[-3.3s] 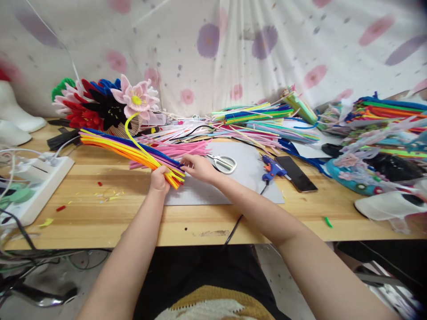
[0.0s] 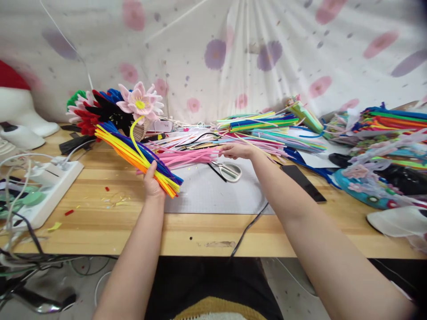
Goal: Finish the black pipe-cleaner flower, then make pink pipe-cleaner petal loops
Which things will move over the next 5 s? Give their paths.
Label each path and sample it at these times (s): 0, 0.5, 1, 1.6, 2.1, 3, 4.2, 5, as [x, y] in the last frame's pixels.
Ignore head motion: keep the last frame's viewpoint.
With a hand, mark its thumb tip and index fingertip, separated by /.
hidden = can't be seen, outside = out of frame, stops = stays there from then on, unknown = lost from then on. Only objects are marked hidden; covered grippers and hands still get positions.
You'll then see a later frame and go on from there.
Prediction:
orange, yellow and blue pipe-cleaner bundle: [138, 158] [149, 159] [160, 159] [165, 163] [164, 161] hidden [249, 130] [245, 143]
pink pipe-cleaner bundle: [183, 158] [183, 158] [183, 158] [183, 158] [183, 158] [183, 158] [187, 145] [180, 154]
left hand: [154, 162]/[155, 163] [171, 164]/[168, 165] [172, 163]/[169, 160] [184, 178]/[182, 175] [185, 174]/[183, 166] [193, 172]/[185, 161] [192, 161]/[190, 151] [186, 160]/[189, 154]
right hand: [221, 156]/[220, 158] [210, 150]/[210, 152] [185, 182]/[176, 159] [208, 173]/[193, 166] [206, 174]/[191, 165] unknown

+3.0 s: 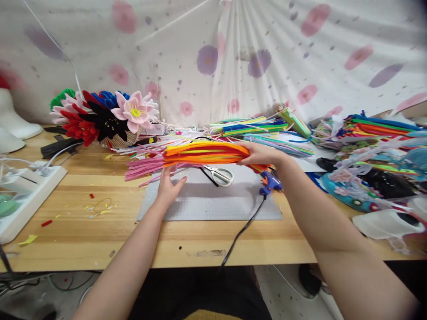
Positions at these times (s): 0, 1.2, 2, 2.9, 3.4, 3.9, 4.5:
orange, yellow and blue pipe-cleaner bundle: hidden [242, 135] [237, 148] stops
pink pipe-cleaner bundle: [157, 166] [170, 163] [167, 164] [154, 156] [155, 150] [146, 153] [172, 163]
black pipe cleaners: [210, 177] [210, 177] [210, 177] [204, 177] [177, 160] [175, 153] [194, 139]
left hand: [185, 177]/[177, 167] [185, 165]/[182, 155] [178, 164]/[181, 159] [165, 160]/[161, 157] [164, 155]/[161, 150] [157, 153]/[155, 147] [183, 166]/[183, 164]

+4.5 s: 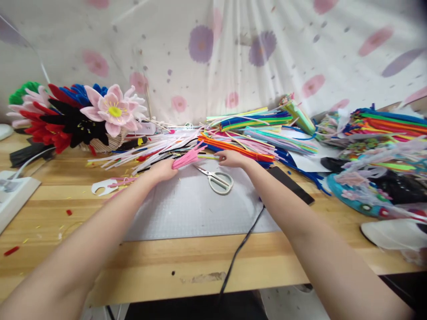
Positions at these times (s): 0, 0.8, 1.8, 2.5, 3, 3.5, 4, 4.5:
orange, yellow and blue pipe-cleaner bundle: [237, 148] [241, 134] [245, 136] [241, 140] [243, 150] stops
pink pipe-cleaner bundle: [163, 169] [157, 166] [157, 164] [165, 161] [167, 166] [167, 158] [168, 164] [179, 173]
white-handled scissors: [217, 180] [217, 180] [217, 180] [217, 180] [216, 179] [219, 171] [224, 173] [224, 173]
blue hot glue gun: [271, 187] [271, 187] [271, 187] [271, 187] [271, 187] [271, 187] [274, 186] [279, 182]
left hand: [176, 170]/[176, 167] [172, 164]/[175, 160] [171, 161]/[171, 159] [182, 159]/[182, 156] [182, 162]/[181, 156] [181, 157]/[179, 153] [182, 163]/[180, 156] [193, 171]/[194, 165]
right hand: [220, 164]/[213, 158] [235, 145]/[231, 140] [237, 147]/[236, 143] [243, 151]/[240, 152] [219, 182]/[216, 170] [227, 177]/[223, 170] [264, 175]/[266, 173] [270, 185]/[285, 176]

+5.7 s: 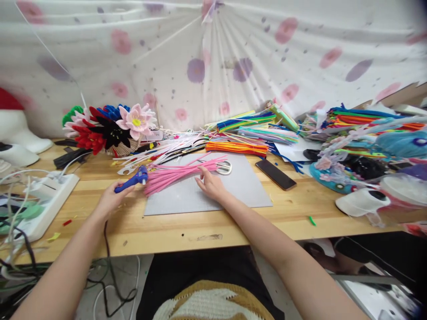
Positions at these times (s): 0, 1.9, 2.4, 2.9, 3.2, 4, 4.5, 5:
pink pipe-cleaner bundle: [183, 173] [183, 173] [183, 173] [183, 173] [181, 172] [189, 176] [187, 168] [190, 132]
right hand: [196, 179]/[197, 167] [137, 154]/[133, 144] unknown

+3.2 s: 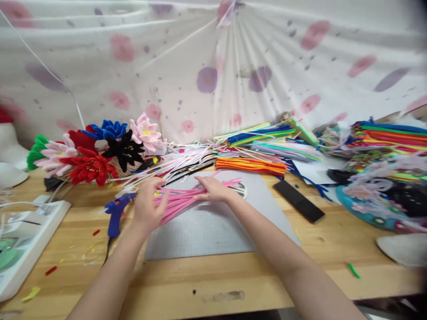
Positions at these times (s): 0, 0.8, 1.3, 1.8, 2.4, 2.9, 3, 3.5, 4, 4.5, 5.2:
pink pipe-cleaner bundle: [190, 196] [198, 198] [196, 190] [202, 151] [200, 134] [202, 147] [199, 145] [198, 191] [203, 172] [205, 176] [203, 195]
left hand: [167, 193]/[164, 182] [197, 201]/[197, 193] [199, 195]/[202, 188] [202, 156]/[203, 135] [222, 147]/[214, 146] [221, 152]/[215, 159] [218, 146]/[212, 156] [200, 184]/[200, 183] [187, 166]/[186, 164] [176, 182]/[160, 180] [204, 204]/[205, 195]
right hand: [195, 198]/[195, 177] [225, 200]/[221, 194] [212, 205]/[207, 181] [212, 175]/[210, 173] [201, 166]/[201, 155] [203, 183]/[203, 172] [200, 186]/[200, 180] [227, 202]/[225, 203] [231, 180]/[224, 175] [231, 185]/[225, 181] [229, 198]/[224, 191]

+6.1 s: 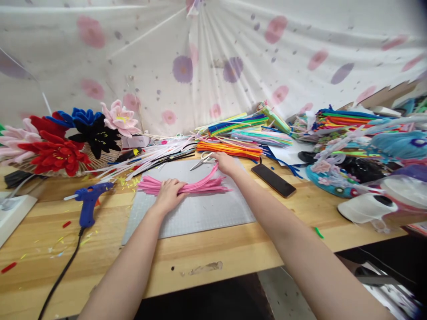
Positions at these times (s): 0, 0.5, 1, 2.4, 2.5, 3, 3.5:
pink pipe-cleaner bundle: [183, 187] [180, 188] [172, 166] [177, 169] stops
white-handled scissors: [205, 160] [205, 160] [210, 158] [233, 165] [235, 166] [240, 167] [240, 167]
left hand: [188, 193]/[187, 185] [177, 189]/[179, 186] [164, 175]/[162, 171] [180, 168]/[184, 166] [178, 167]/[183, 164] [178, 171]/[180, 168] [158, 173]/[160, 170]
right hand: [219, 161]/[210, 157] [214, 166]/[206, 160] [208, 160]/[208, 159] [229, 165]/[229, 156] [226, 165]/[229, 152] [210, 161]/[207, 155] [215, 166]/[213, 149]

